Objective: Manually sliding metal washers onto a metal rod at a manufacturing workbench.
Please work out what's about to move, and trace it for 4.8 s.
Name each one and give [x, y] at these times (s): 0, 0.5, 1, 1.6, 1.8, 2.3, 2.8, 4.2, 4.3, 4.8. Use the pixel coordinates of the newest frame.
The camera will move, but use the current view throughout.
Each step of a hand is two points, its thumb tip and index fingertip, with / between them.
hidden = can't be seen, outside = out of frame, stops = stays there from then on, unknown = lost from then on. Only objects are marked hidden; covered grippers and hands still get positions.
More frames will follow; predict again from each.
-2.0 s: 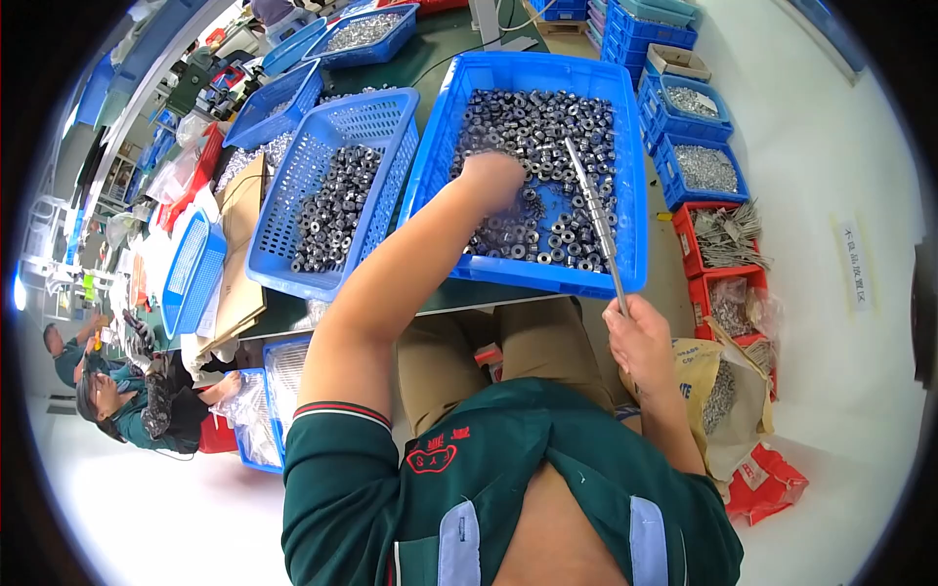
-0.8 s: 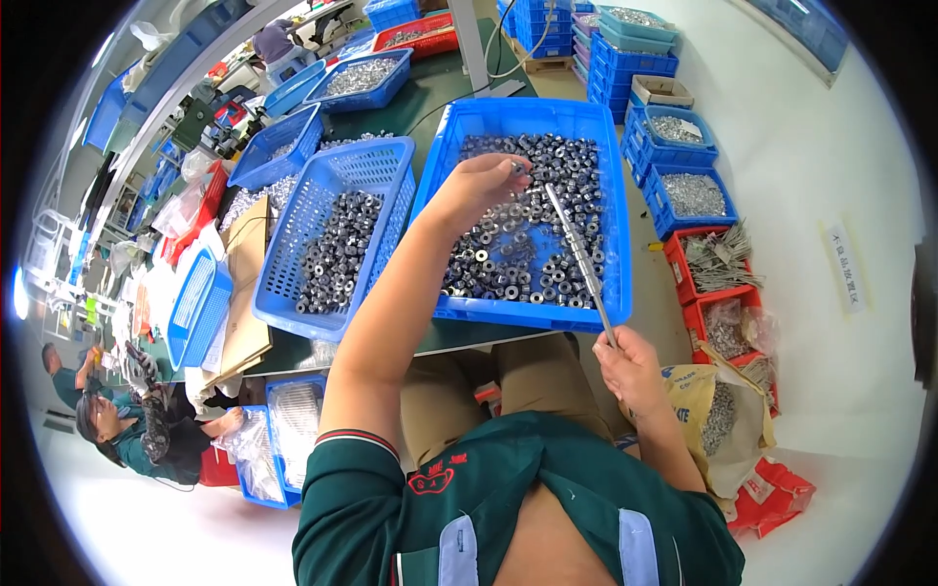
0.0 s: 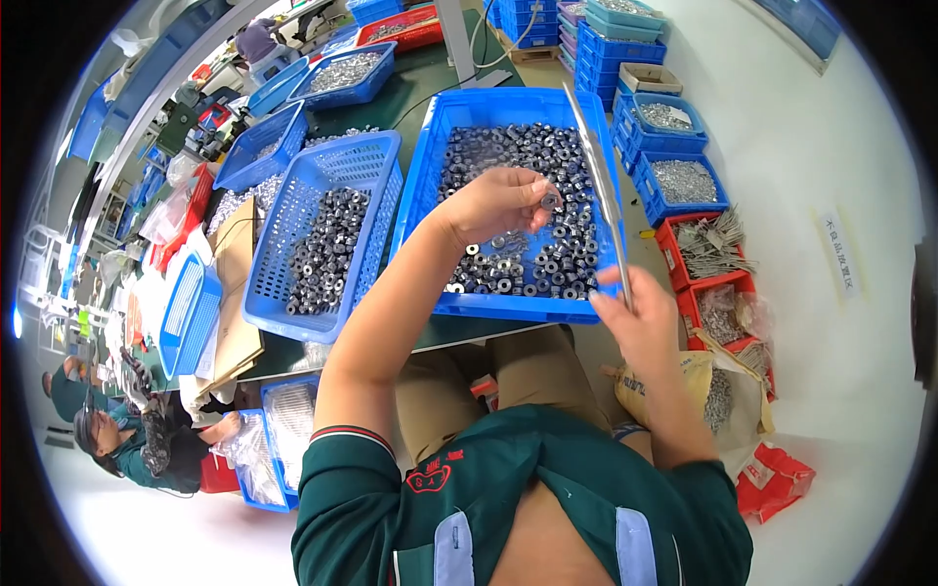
long metal rod: [611, 214] [569, 160] [584, 153] [591, 270] [590, 271] [592, 274] [596, 281] [585, 284] stops
stack of metal washers: [599, 174] [551, 118] [567, 112] [573, 238] [572, 239] [576, 240] [578, 241] [570, 251] [570, 243] [568, 242]
metal washer: [550, 201] [556, 212] [546, 186] [506, 145] [519, 153] [554, 199] hidden hidden hidden hidden
left hand: [546, 180]/[558, 200] [554, 192]/[557, 213] [537, 169]/[554, 183] [495, 134]/[514, 143] [507, 140]/[523, 151] [553, 194]/[561, 199] [512, 230]/[515, 223] [534, 203]/[539, 205] [519, 200]/[521, 197] [498, 237]/[503, 232]
right hand: [597, 297]/[604, 283] [566, 219]/[572, 216] [582, 219]/[585, 221] [607, 332]/[601, 333] [604, 332]/[598, 334] [602, 333]/[597, 338] [604, 338]/[603, 343] stops

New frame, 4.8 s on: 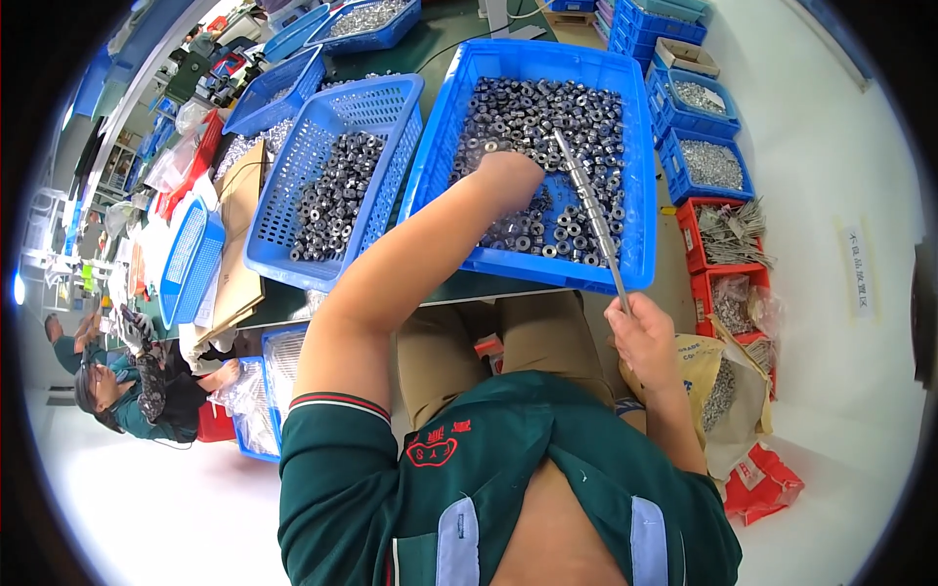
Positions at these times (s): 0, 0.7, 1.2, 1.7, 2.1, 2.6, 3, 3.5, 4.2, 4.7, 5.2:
metal washer: hidden [543, 116] [538, 112] [534, 108] [555, 127] [567, 164] hidden hidden hidden hidden hidden
left hand: [517, 193]/[522, 189] [541, 130]/[542, 104] [524, 95]/[526, 99] [519, 98]/[533, 94] [549, 117]/[556, 123] [564, 147]/[568, 149] [522, 128]/[519, 132] [498, 179]/[505, 175] [504, 187]/[506, 186] [538, 125]/[540, 127] [542, 121]/[541, 118]

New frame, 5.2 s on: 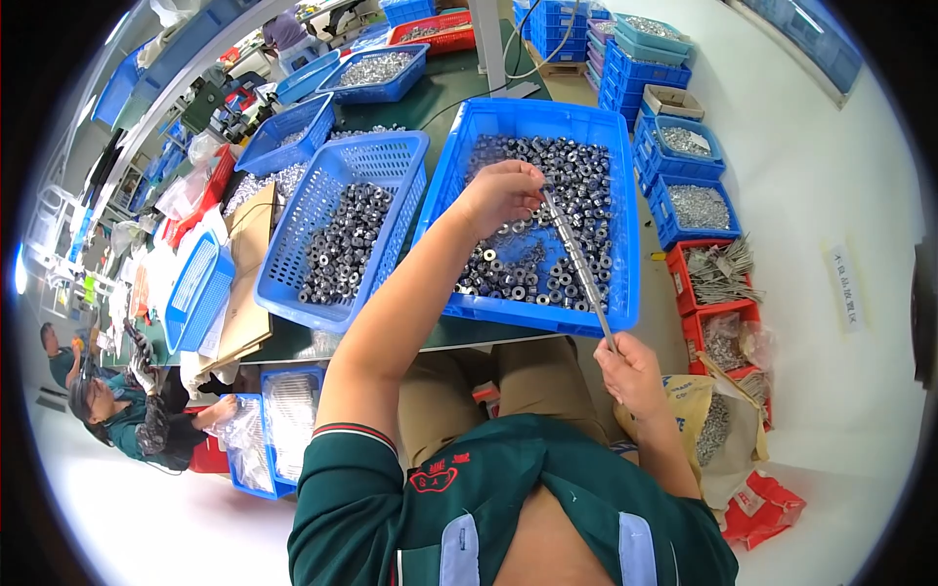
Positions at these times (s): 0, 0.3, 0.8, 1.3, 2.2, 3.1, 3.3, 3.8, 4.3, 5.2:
long metal rod: [596, 300] [597, 302] [592, 295] [467, 239] [415, 295] [602, 291] [632, 290] [638, 295] [645, 295] [646, 298]
stack of metal washers: [579, 258] [579, 259] [576, 253] [418, 197] hidden hidden hidden hidden hidden hidden
left hand: [536, 179]/[535, 176] [546, 185]/[544, 184] [539, 179]/[548, 186] [456, 241]/[479, 216] [362, 285]/[364, 275] [516, 291]/[545, 290] [519, 303]/[540, 304] [520, 234]/[536, 225] [584, 319]/[592, 317] [576, 305]/[598, 294]
right hand: [601, 352]/[603, 358] [601, 353]/[602, 358] [594, 343]/[595, 351] [485, 271]/[494, 283] [455, 315]/[467, 330] unknown

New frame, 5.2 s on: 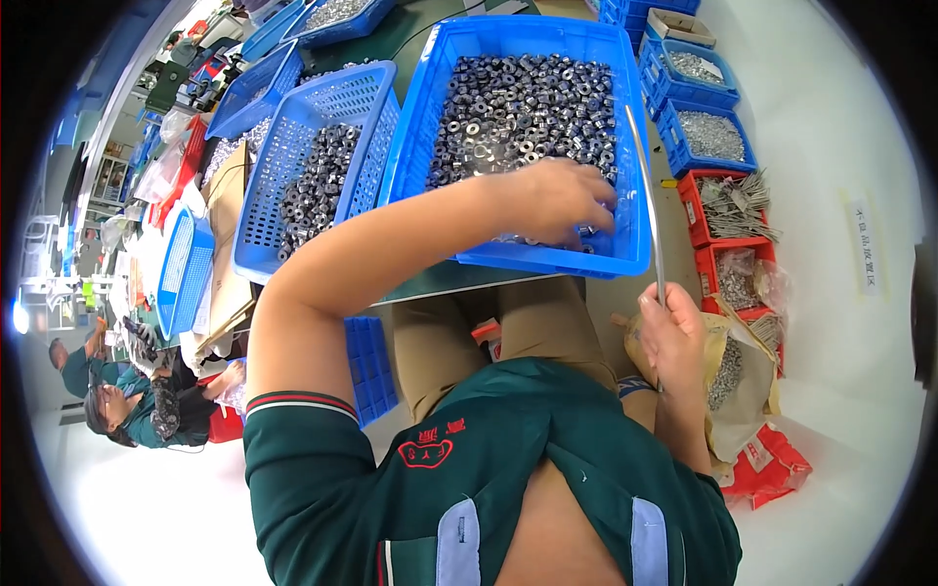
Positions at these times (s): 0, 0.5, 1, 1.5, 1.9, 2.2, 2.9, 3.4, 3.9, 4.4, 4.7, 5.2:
long metal rod: [655, 237] [649, 234] [630, 250] [615, 250] [608, 245] [608, 226] [619, 246] [612, 249] [610, 247] [605, 236] [610, 245] [614, 247]
metal washer: hidden hidden hidden [554, 121] [552, 125] [601, 201] [613, 228] [606, 236] [606, 239] [597, 217] [603, 226] [608, 227]
metal washer: hidden hidden hidden hidden hidden hidden hidden [545, 117] [529, 120] [585, 189] [592, 200] [598, 203]
left hand: [574, 241]/[599, 229] [537, 203]/[549, 201] [522, 183]/[536, 176] [546, 112]/[559, 121] [548, 116]/[559, 125] [579, 193]/[586, 193] [542, 162]/[541, 150] [536, 118]/[544, 110] [518, 122]/[533, 112] [555, 204]/[575, 186] [524, 217]/[527, 194] [532, 169]/[545, 152]
right hand: [648, 299]/[646, 303] [644, 300]/[640, 303] [629, 316]/[627, 320] [622, 319]/[621, 325] [617, 316]/[614, 323] [612, 292]/[609, 298] [623, 312]/[620, 318] [621, 322]/[620, 328] [628, 328]/[622, 328] [615, 304]/[607, 311] [620, 310]/[616, 316] [621, 312]/[618, 318]

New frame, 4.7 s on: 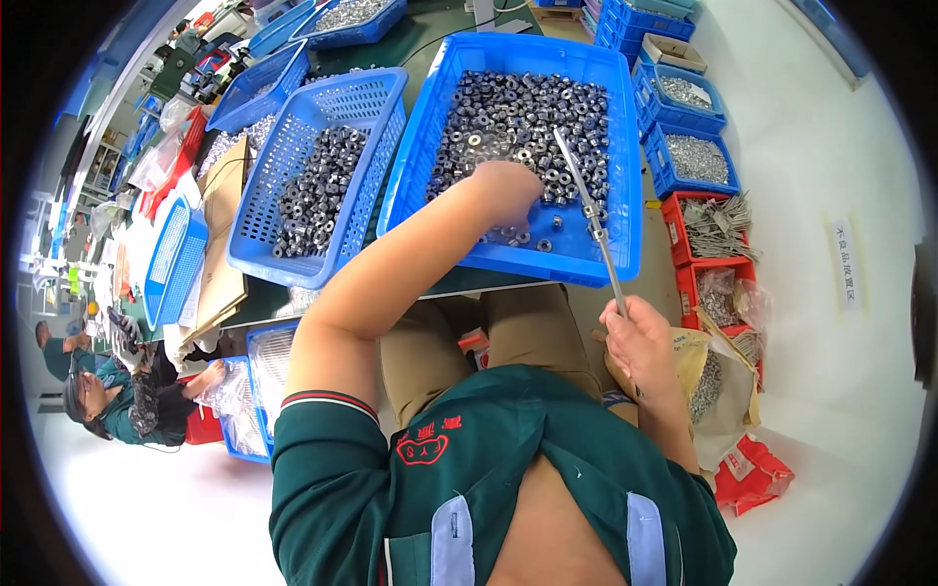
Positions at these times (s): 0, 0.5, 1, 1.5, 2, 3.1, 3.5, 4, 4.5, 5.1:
metal washer: [599, 236] [604, 238] [593, 244] [590, 226] [609, 239] [596, 240] [615, 238] [606, 251] [602, 256] [601, 226]
metal washer: hidden hidden [542, 134] [579, 198] hidden hidden hidden hidden hidden hidden
metal washer: hidden hidden hidden hidden hidden hidden hidden [550, 143] [563, 147] [585, 182]
left hand: [522, 226]/[525, 206] [533, 181]/[545, 166] [540, 124]/[554, 137] [575, 189]/[581, 207] [529, 227]/[540, 215] [566, 163]/[576, 170] [565, 218]/[576, 200] [547, 131]/[556, 134] [555, 135]/[564, 136] [556, 201]/[569, 184]
right hand: [613, 315]/[609, 321] [614, 317]/[610, 323] [607, 326]/[607, 329] [605, 306]/[598, 314] [618, 316]/[613, 322] [611, 321]/[604, 331] [618, 310]/[612, 317] [615, 321]/[611, 328] [610, 328]/[607, 335] [607, 297]/[600, 308]

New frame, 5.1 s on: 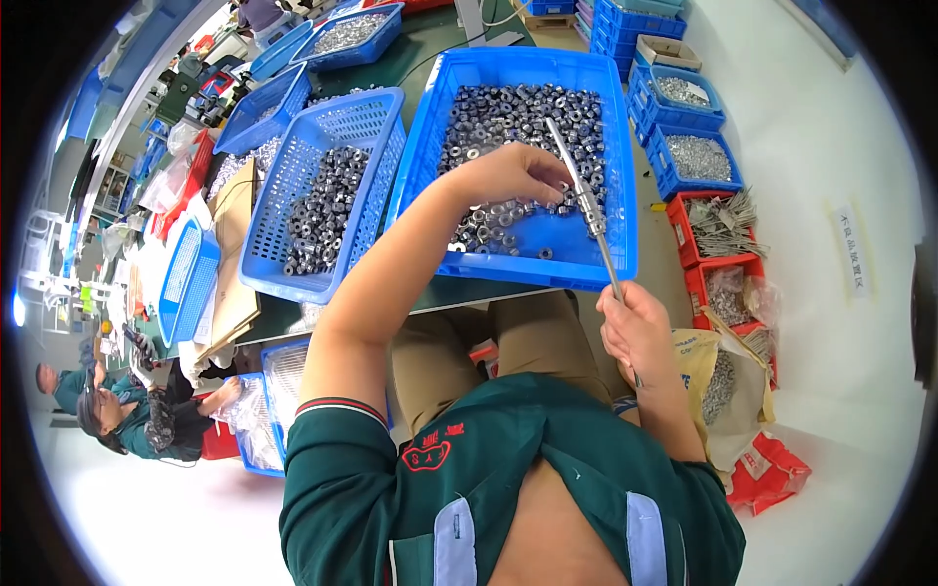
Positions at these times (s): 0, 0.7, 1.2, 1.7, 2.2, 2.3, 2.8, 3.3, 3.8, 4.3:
long metal rod: [602, 240] [603, 265] [601, 262] [594, 257] [609, 240] [617, 244] [620, 256] [603, 266] [600, 258] [620, 251]
metal washer: [598, 230] [598, 257] [598, 254] [589, 246] [606, 231] [614, 234] [617, 246] [600, 257] [597, 250] [617, 239]
metal washer: hidden [542, 145] [545, 140] [539, 117] hidden hidden hidden hidden hidden hidden
metal washer: hidden hidden hidden hidden hidden hidden hidden [550, 146] [564, 161] hidden
left hand: [555, 208]/[568, 192] [538, 139]/[553, 142] [540, 124]/[555, 143] [536, 114]/[549, 127] [558, 143]/[567, 159] [557, 174]/[559, 168] [550, 208]/[562, 206] [550, 142]/[551, 144] [555, 150]/[548, 143] [565, 199]/[565, 193]
right hand: [607, 299]/[602, 310] [612, 324]/[610, 331] [613, 326]/[609, 332] [594, 320]/[594, 325] [610, 301]/[606, 308] [616, 304]/[612, 311] [621, 314]/[617, 320] [611, 327]/[611, 333] [608, 316]/[605, 324] [622, 307]/[618, 314]

